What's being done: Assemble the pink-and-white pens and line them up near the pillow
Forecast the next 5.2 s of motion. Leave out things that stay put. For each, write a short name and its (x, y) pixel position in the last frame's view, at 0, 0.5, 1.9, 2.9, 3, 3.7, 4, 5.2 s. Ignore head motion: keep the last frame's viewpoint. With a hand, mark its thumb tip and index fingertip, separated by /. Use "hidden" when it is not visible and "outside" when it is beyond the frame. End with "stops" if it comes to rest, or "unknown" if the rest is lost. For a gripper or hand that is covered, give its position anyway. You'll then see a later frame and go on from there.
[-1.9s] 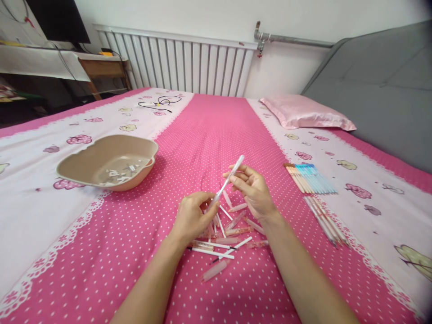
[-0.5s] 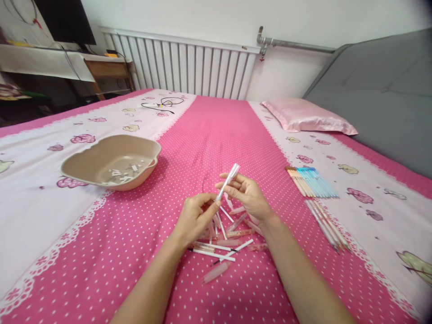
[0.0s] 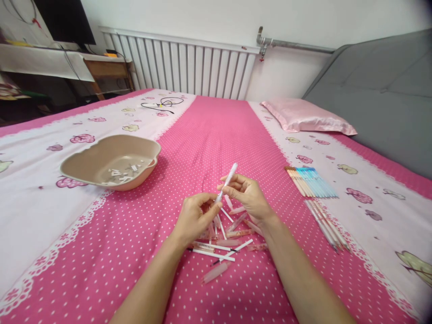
right hand: (222, 190)/(222, 181) (220, 192)/(226, 187) (225, 188)/(222, 168) (224, 190)/(220, 169) (223, 191)/(220, 169) (223, 192)/(220, 170) (224, 190)/(220, 168) (220, 189)/(220, 177)

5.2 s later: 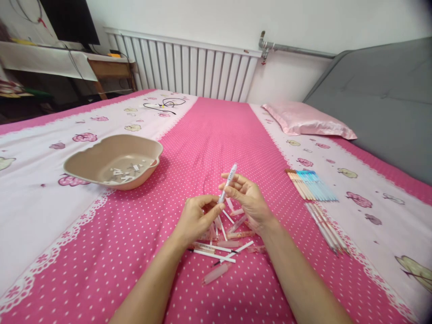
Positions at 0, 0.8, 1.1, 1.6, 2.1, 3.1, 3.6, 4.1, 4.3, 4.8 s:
left hand: (227, 206)/(225, 209) (224, 204)/(225, 217) (230, 213)/(219, 215) (228, 209)/(226, 214) (227, 208)/(233, 216) (224, 205)/(221, 208) (219, 201)/(215, 203) (219, 201)/(215, 202) (221, 198)/(220, 202) (222, 207)/(231, 217)
right hand: (223, 190)/(222, 178) (224, 191)/(219, 180) (222, 198)/(222, 190) (223, 194)/(218, 185) (225, 196)/(222, 187) (219, 195)/(219, 186) (215, 191)/(216, 185) (215, 190)/(216, 183) (221, 188)/(220, 180) (226, 189)/(221, 181)

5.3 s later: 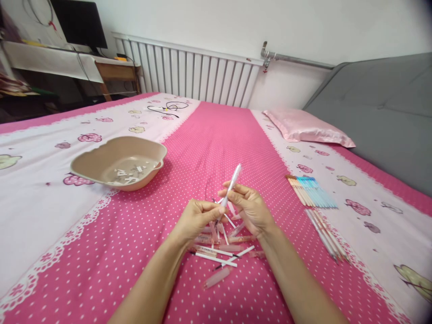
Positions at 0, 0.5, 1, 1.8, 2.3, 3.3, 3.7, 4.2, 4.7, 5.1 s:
pink-and-white pen: (229, 191) (227, 188) (201, 180) (198, 181) (202, 178) (344, 243) (370, 242) (350, 236) stops
left hand: (228, 210)/(227, 221) (222, 205)/(222, 206) (208, 190)/(214, 189) (207, 190)/(214, 188) (211, 193)/(213, 188) (175, 252)/(160, 228) stops
right hand: (226, 193)/(224, 185) (221, 190)/(220, 183) (211, 201)/(213, 196) (210, 202)/(210, 193) (218, 195)/(217, 193) (352, 260)/(338, 246) (384, 263)/(375, 255) (366, 257)/(360, 250) stops

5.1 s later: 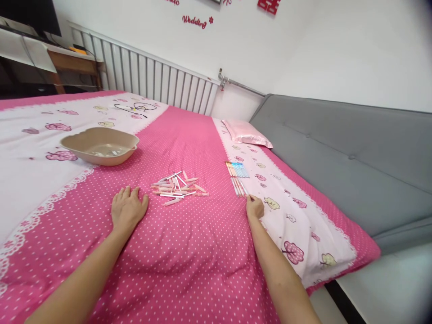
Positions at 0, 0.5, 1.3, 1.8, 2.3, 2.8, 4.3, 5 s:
left hand: (146, 196)/(137, 188) (146, 197)/(137, 189) (146, 196)/(137, 189) (146, 198)/(139, 189) (147, 195)/(145, 185) (117, 185)/(112, 176) (34, 187)/(14, 184) (33, 188)/(13, 185)
right hand: (249, 196)/(249, 195) (248, 196)/(248, 195) (256, 200)/(255, 198) (252, 206)/(260, 207) (253, 209)/(260, 211) stops

